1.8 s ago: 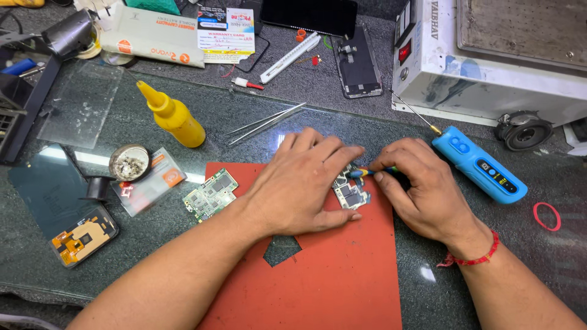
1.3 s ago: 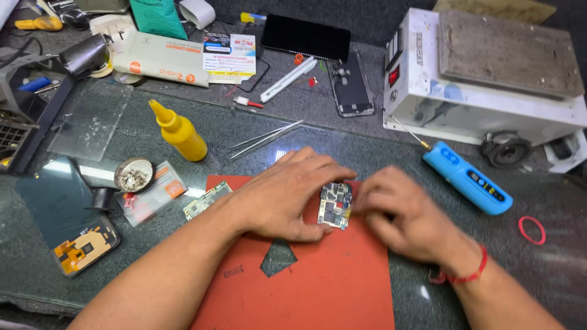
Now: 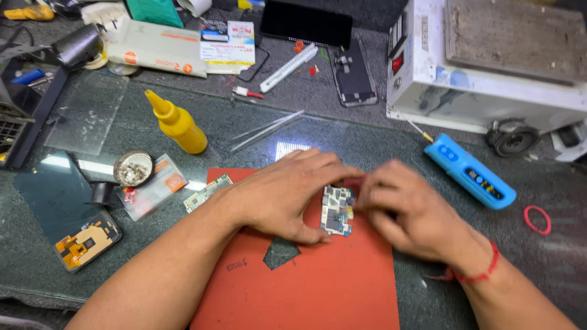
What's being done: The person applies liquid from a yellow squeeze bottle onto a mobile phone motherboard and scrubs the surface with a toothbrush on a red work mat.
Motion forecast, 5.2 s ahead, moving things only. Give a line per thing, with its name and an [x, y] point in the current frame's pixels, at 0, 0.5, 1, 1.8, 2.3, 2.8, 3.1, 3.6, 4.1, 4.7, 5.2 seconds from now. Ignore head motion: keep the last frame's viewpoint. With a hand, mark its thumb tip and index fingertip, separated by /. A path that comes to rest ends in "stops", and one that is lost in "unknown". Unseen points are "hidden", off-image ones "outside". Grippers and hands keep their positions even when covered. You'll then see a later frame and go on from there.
blue, yellow and green toothbrush: [355, 208] [357, 221] [349, 219] [348, 210] [353, 188] [351, 178] [349, 191] [359, 190] [338, 204] [342, 230] [352, 233]
left hand: [321, 241]/[362, 175] [316, 238]/[360, 178] [312, 237]/[361, 180] [314, 234]/[355, 178] [315, 237]/[357, 173] [316, 237]/[358, 166] [315, 234]/[355, 167] [308, 235]/[350, 164] [310, 238]/[354, 170] [306, 233]/[355, 181] [306, 229]/[351, 184]
right hand: [369, 216]/[360, 210] [373, 221]/[365, 217] [368, 220]/[359, 214] [360, 221]/[353, 214] [365, 208]/[355, 203] [365, 196]/[356, 190] [365, 194]/[358, 188] [366, 194]/[358, 188] [350, 220]/[342, 215] [357, 234]/[351, 231] [367, 245]/[356, 239]

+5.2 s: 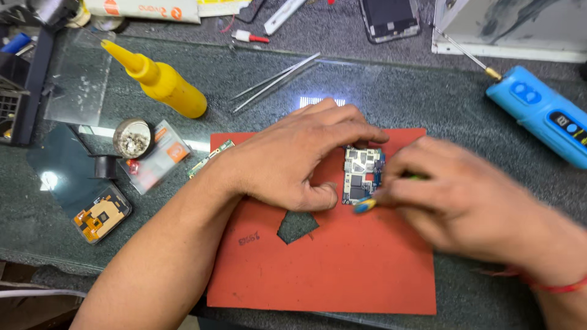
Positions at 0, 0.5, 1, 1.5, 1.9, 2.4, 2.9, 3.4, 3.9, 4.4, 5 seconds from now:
blue, yellow and green toothbrush: [382, 197] [384, 190] [390, 179] [398, 169] [375, 192] [386, 181] [376, 186] [370, 177] [390, 154] [375, 149] [401, 123]
left hand: [326, 194]/[381, 139] [339, 209]/[383, 138] [343, 213]/[382, 136] [343, 218]/[384, 141] [343, 213]/[383, 138] [342, 214]/[385, 139] [342, 216]/[383, 144] [340, 213]/[382, 140] [344, 213]/[387, 128] [344, 218]/[382, 116] [248, 122]/[201, 110]
right hand: [400, 210]/[386, 203] [410, 192]/[396, 183] [405, 196]/[394, 187] [414, 188]/[400, 178] [395, 202]/[382, 193] [407, 197]/[390, 185] [404, 198]/[388, 186] [391, 187]/[374, 178] [409, 167]/[389, 157] [396, 165]/[380, 157] [405, 132]/[393, 121]

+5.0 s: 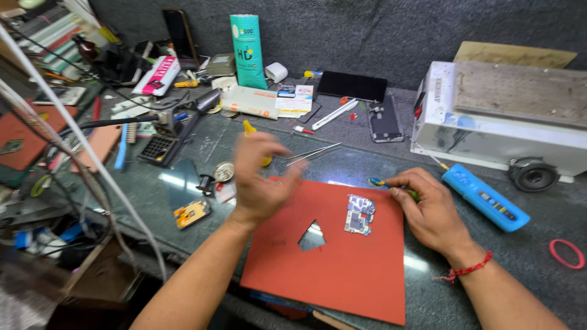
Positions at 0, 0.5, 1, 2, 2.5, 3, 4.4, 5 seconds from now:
blue, yellow and green toothbrush: [393, 185] [397, 184] [395, 187] [395, 187] [396, 188] [397, 188] [400, 198] [376, 225]
yellow squeeze bottle: [259, 147] [258, 144] [315, 195] [314, 195] [271, 140] stops
left hand: [303, 165]/[283, 152] [273, 152]/[255, 137] [303, 193]/[319, 180] [303, 192]/[318, 181] [287, 150]/[270, 134] [290, 155]/[266, 133] [351, 236]/[362, 199] [352, 237]/[360, 200]
right hand: [395, 191]/[388, 184] [398, 189]/[393, 181] [398, 191]/[393, 184] [397, 192]/[393, 185] [398, 192]/[393, 186] [398, 193]/[394, 185] [401, 202]/[396, 195] [385, 233]/[375, 221]

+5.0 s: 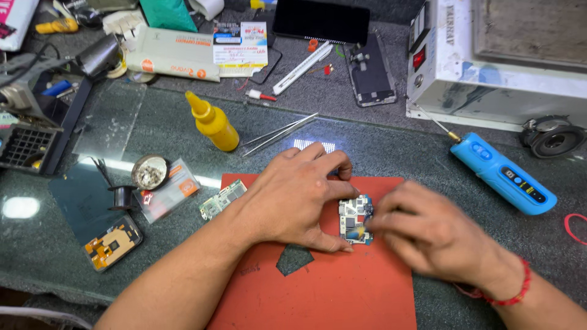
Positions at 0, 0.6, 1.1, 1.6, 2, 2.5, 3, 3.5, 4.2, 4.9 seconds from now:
blue, yellow and green toothbrush: [371, 228] [374, 241] [382, 221] [386, 210] [381, 210] [375, 234] [375, 233] [387, 220] [383, 244] [382, 228]
left hand: [345, 253]/[349, 197] [334, 255]/[355, 196] [333, 256]/[352, 198] [334, 256]/[349, 197] [335, 255]/[350, 199] [338, 254]/[349, 192] [338, 256]/[348, 196] [336, 262]/[351, 200] [341, 259]/[349, 200] [338, 256]/[347, 198]
right hand: [383, 236]/[371, 225] [396, 241]/[384, 232] [394, 235]/[386, 227] [397, 222]/[389, 214] [391, 226]/[380, 217] [397, 227]/[384, 219] [385, 239]/[376, 229] [397, 237]/[382, 226] [402, 241]/[392, 232] [393, 231]/[382, 223]

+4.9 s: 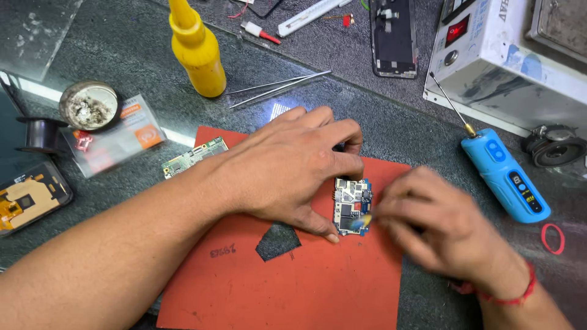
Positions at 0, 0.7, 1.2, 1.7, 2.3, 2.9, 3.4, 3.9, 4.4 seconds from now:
blue, yellow and green toothbrush: [377, 216] [386, 207] [379, 204] [370, 197] [375, 191] [389, 203] [392, 183] [395, 178] [384, 189]
left hand: [327, 241]/[348, 178] [331, 243]/[354, 179] [330, 242]/[355, 178] [329, 247]/[355, 179] [328, 244]/[354, 170] [345, 250]/[358, 173] [350, 245]/[365, 154] [347, 244]/[360, 169] [338, 243]/[360, 171]
right hand: [387, 221]/[379, 211] [394, 220]/[385, 208] [383, 213]/[378, 202] [385, 204]/[380, 192] [388, 202]/[383, 193] [396, 210]/[394, 196] [391, 192]/[391, 178] [395, 202]/[392, 186] [388, 211]/[386, 197]

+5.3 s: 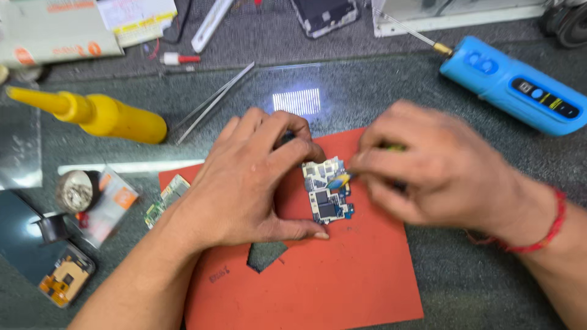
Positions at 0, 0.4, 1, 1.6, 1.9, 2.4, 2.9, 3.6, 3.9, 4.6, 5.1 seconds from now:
blue, yellow and green toothbrush: [358, 172] [363, 198] [358, 213] [360, 213] [362, 210] [369, 180] [376, 196] [374, 216] [383, 177] [354, 172] [349, 194]
blue and silver phone motherboard: [328, 191] [329, 195] [333, 198] [335, 198] [333, 200] [333, 199] [332, 202] [332, 208] [332, 204] [330, 199] [328, 203]
left hand: [321, 239]/[318, 161] [321, 239]/[318, 165] [321, 240]/[324, 166] [320, 249]/[326, 171] [319, 249]/[322, 170] [319, 249]/[324, 171] [317, 246]/[321, 173] [317, 247]/[321, 173] [318, 247]/[324, 175] [316, 244]/[316, 166] [315, 244]/[312, 161]
right hand: [366, 198]/[359, 186] [375, 211]/[362, 200] [371, 220]/[363, 209] [376, 218]/[367, 209] [370, 217]/[357, 204] [373, 197]/[362, 192] [390, 204]/[371, 193] [391, 210]/[380, 204] [390, 195]/[383, 192] [366, 185]/[351, 178] [368, 184]/[358, 182]

